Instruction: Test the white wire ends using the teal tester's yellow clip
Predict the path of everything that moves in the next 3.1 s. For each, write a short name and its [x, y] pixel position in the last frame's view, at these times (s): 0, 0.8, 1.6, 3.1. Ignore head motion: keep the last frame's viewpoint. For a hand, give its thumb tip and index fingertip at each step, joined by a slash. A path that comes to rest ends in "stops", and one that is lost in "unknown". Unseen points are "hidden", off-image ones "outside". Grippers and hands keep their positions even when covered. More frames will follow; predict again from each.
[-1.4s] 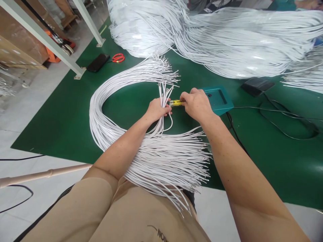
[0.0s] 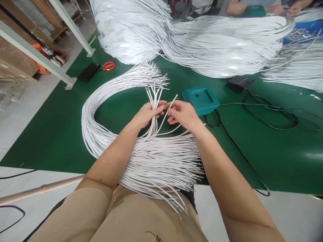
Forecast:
left hand: [165, 107]/[166, 103] [166, 105]/[160, 103] stops
right hand: [166, 110]/[166, 109] [164, 96]/[163, 97] [164, 93]/[165, 100] [173, 103]/[171, 105]

